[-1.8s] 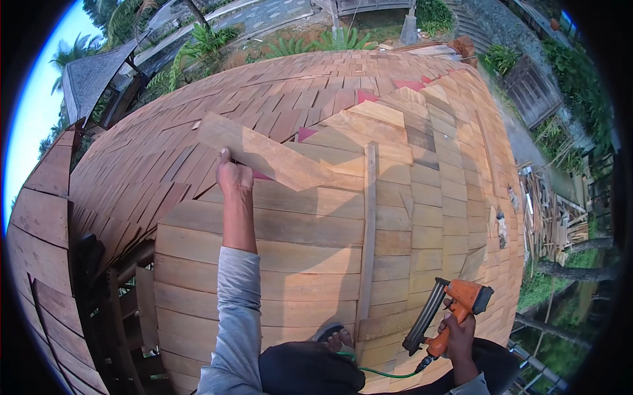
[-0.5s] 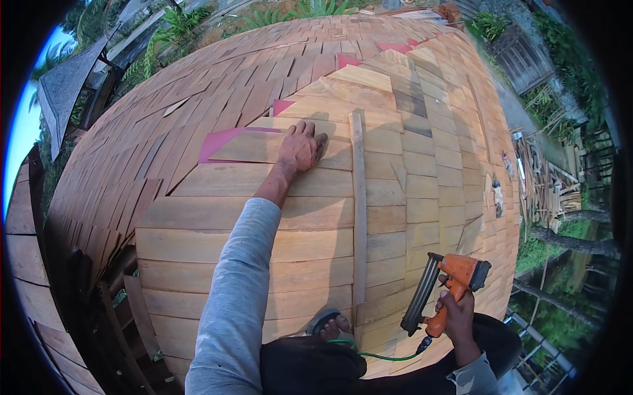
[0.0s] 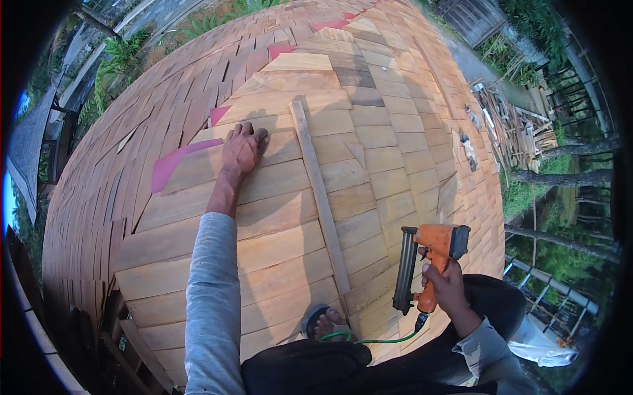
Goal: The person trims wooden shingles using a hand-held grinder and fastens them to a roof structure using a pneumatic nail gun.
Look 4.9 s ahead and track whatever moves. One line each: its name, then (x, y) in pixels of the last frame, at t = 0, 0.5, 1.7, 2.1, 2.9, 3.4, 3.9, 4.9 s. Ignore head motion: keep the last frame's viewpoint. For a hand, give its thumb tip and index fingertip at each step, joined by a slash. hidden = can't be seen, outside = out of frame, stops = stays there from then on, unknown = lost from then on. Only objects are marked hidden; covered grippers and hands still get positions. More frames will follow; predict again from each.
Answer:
orange pneumatic nail gun: (431, 259) (427, 254) (322, 149) (331, 170) (342, 198) (342, 204) (345, 220) (314, 196)
green air hose: (378, 342) (378, 341) (350, 280) (365, 299) (368, 312) (359, 321) (356, 330) (287, 330)
left hand: (266, 138)/(262, 134) (270, 143)/(267, 139) (260, 160)/(254, 147) (264, 161)/(254, 145) (265, 157)/(256, 145) (253, 156)/(247, 143) (248, 159)/(241, 147) (301, 264)/(288, 256)
right hand: (425, 267)/(425, 253) (422, 263)/(423, 249) (308, 149)/(311, 146) (321, 174)/(321, 169) (330, 211)/(336, 201) (331, 213)/(332, 206) (328, 232)/(333, 224) (317, 190)/(313, 187)

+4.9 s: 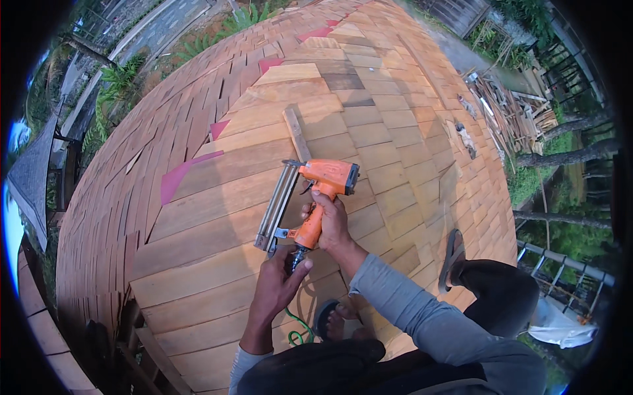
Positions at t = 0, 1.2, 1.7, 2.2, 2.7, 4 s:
orange pneumatic nail gun: (312, 197) (292, 245) (280, 251) (280, 251) (280, 251) (292, 120)
medium angle-cut wooden shingle: (435, 227) (446, 163) (241, 131) (227, 138) (234, 142) (242, 140)
green air hose: (300, 329) (265, 326) (268, 335) (268, 335) (268, 335) (321, 255)
left hand: (304, 261)/(293, 256) (265, 275)/(254, 271) (214, 180)/(211, 165) (204, 142)/(208, 133) (231, 137)/(226, 129) (244, 146)/(233, 132)
right hand: (312, 191)/(309, 188) (436, 179)/(436, 181) (261, 252)/(262, 237) (325, 299)/(327, 290) (308, 266)/(306, 265) (293, 125)/(302, 113)

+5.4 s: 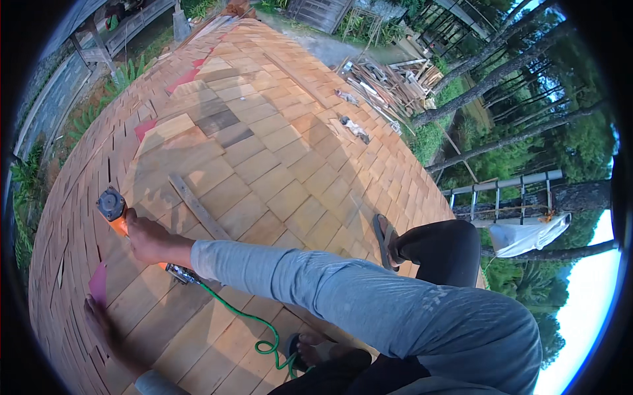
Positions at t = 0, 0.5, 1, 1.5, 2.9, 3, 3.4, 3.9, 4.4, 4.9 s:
orange pneumatic nail gun: (129, 225) (211, 284) (198, 293) (203, 287) hidden hidden (199, 285) stops
short angle-cut wooden shingle: (343, 131) (343, 131) (343, 131) (343, 131) (338, 130) (339, 130) (326, 113) (130, 178) (139, 186) (140, 189)
green air hose: (262, 326) (247, 382) (246, 378) (247, 359) hidden hidden hidden (252, 362) stops
left hand: (91, 298)/(89, 298) (89, 292)/(91, 287) (99, 297)/(91, 295) (102, 295)/(95, 307) (76, 297)/(80, 314) (75, 295)/(78, 312) (83, 321)/(88, 334) (96, 306)/(105, 324) (100, 297)/(103, 315) (103, 300)/(101, 317)
right hand: (139, 241)/(136, 220) (214, 279)/(208, 272) (204, 287)/(207, 299) (215, 291)/(243, 298) (340, 140)/(349, 137) (340, 139)/(350, 137) (335, 120)/(335, 122) (132, 195)/(129, 197) (146, 184)/(140, 168) (148, 186)/(139, 173)

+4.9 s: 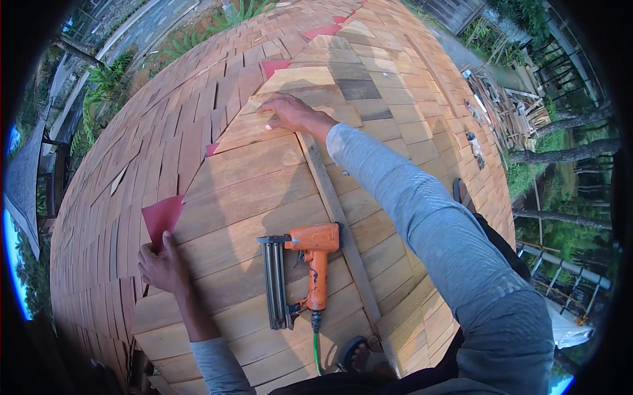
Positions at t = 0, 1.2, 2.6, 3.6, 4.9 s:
orange pneumatic nail gun: (302, 265) (302, 265) (306, 130) (261, 140) (312, 166)
short angle-cut wooden shingle: (257, 128) (259, 126) (260, 127) (232, 142) (232, 142)
green air hose: (316, 355) (316, 355) (343, 305) (300, 324) (332, 373)
left hand: (166, 232)/(154, 248) (250, 146)/(245, 131) (244, 145)/(245, 129) (161, 251)/(148, 254) (205, 261)/(180, 250)
right hand: (267, 127)/(258, 110) (353, 263)/(353, 257) (302, 129)/(313, 115) (260, 134)/(271, 114) (304, 135)/(307, 143)

